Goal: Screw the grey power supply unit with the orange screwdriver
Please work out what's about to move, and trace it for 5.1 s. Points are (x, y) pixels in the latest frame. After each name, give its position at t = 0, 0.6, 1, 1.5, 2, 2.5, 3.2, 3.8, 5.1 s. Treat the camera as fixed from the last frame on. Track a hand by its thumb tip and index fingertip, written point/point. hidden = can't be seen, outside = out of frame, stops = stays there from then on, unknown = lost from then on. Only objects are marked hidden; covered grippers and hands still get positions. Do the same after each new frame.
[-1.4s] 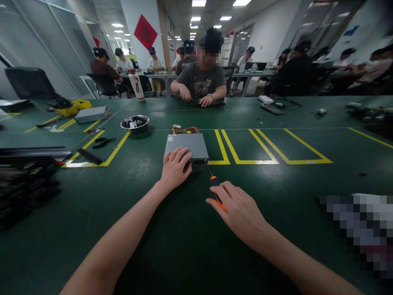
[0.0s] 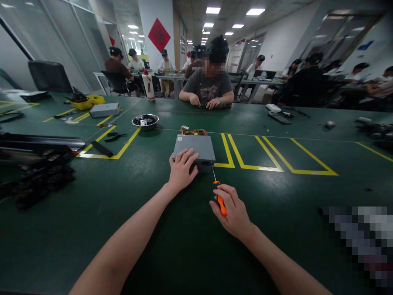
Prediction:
orange and black screwdriver: (218, 188) (223, 188) (220, 188) (218, 188) (219, 188) (219, 187) (215, 188) (209, 188) (207, 187)
right hand: (214, 203)/(214, 191) (221, 197)/(223, 187) (216, 198)/(220, 186) (211, 200)/(217, 186) (216, 198)/(217, 188) (218, 199)/(216, 192) (218, 202)/(211, 196) (211, 202)/(204, 196) (206, 201)/(204, 193)

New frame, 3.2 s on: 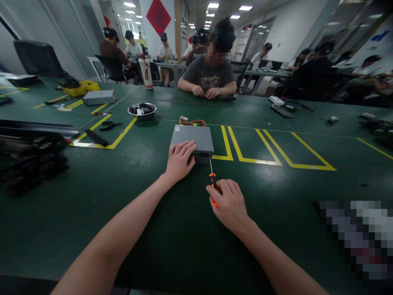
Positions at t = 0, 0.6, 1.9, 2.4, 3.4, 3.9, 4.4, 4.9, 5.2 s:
orange and black screwdriver: (212, 180) (206, 180) stops
right hand: (215, 194)/(207, 188) (207, 194)/(201, 187) (202, 193)/(201, 184) (200, 191)/(202, 180) (205, 192)/(199, 185) (206, 187)/(204, 178) (204, 186)/(207, 177) (205, 192)/(198, 185) (203, 187)/(204, 179)

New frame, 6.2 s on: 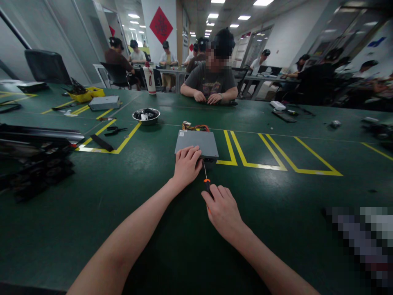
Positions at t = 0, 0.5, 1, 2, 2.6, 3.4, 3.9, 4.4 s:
orange and black screwdriver: (207, 185) (210, 183) (212, 184) (210, 185) (223, 186) (223, 185) (226, 185) (226, 183)
right hand: (211, 201)/(202, 193) (213, 198)/(206, 187) (210, 194)/(211, 184) (212, 199)/(205, 190) (223, 198)/(219, 192) (223, 197)/(221, 191) (224, 193)/(226, 185) (221, 195)/(227, 180)

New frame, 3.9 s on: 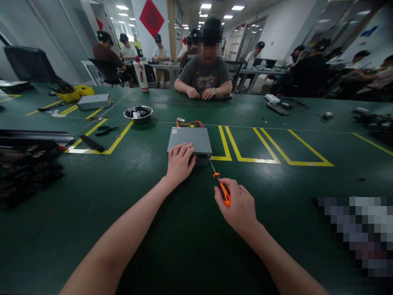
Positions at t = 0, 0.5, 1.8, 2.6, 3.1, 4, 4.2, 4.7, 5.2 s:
orange and black screwdriver: (219, 180) (219, 179) (217, 180) (216, 181) (218, 181) (215, 180) (215, 180) (214, 182) (206, 181)
right hand: (217, 189)/(219, 181) (214, 191)/(220, 176) (220, 193)/(214, 184) (210, 196)/(211, 185) (217, 191)/(217, 181) (217, 194)/(213, 185) (212, 194)/(215, 181) (214, 193)/(212, 187) (208, 194)/(204, 187)

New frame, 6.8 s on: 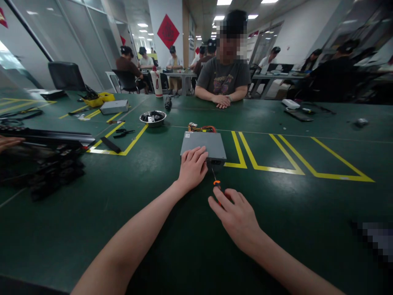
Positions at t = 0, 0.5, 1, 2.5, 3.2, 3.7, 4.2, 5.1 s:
orange and black screwdriver: (217, 186) (217, 185) (226, 182) (219, 188) stops
right hand: (224, 205)/(210, 199) (220, 204)/(209, 195) (226, 192)/(231, 183) (221, 204)/(215, 200) (210, 208)/(214, 191) (209, 209)/(214, 195) (215, 206)/(214, 192) (219, 204)/(213, 193)

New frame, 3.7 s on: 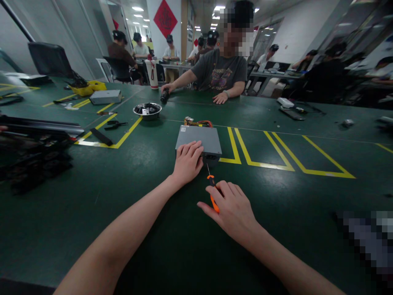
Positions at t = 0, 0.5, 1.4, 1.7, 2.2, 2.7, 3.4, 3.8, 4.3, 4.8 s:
orange and black screwdriver: (211, 182) (213, 182) (212, 181) (215, 181) (216, 181) (207, 181) (225, 185) (229, 185) stops
right hand: (203, 202)/(208, 189) (209, 199)/(209, 186) (213, 197)/(207, 186) (213, 191)/(215, 179) (212, 191)/(216, 178) (209, 195)/(203, 182) (226, 196)/(222, 182) (228, 196)/(226, 182) stops

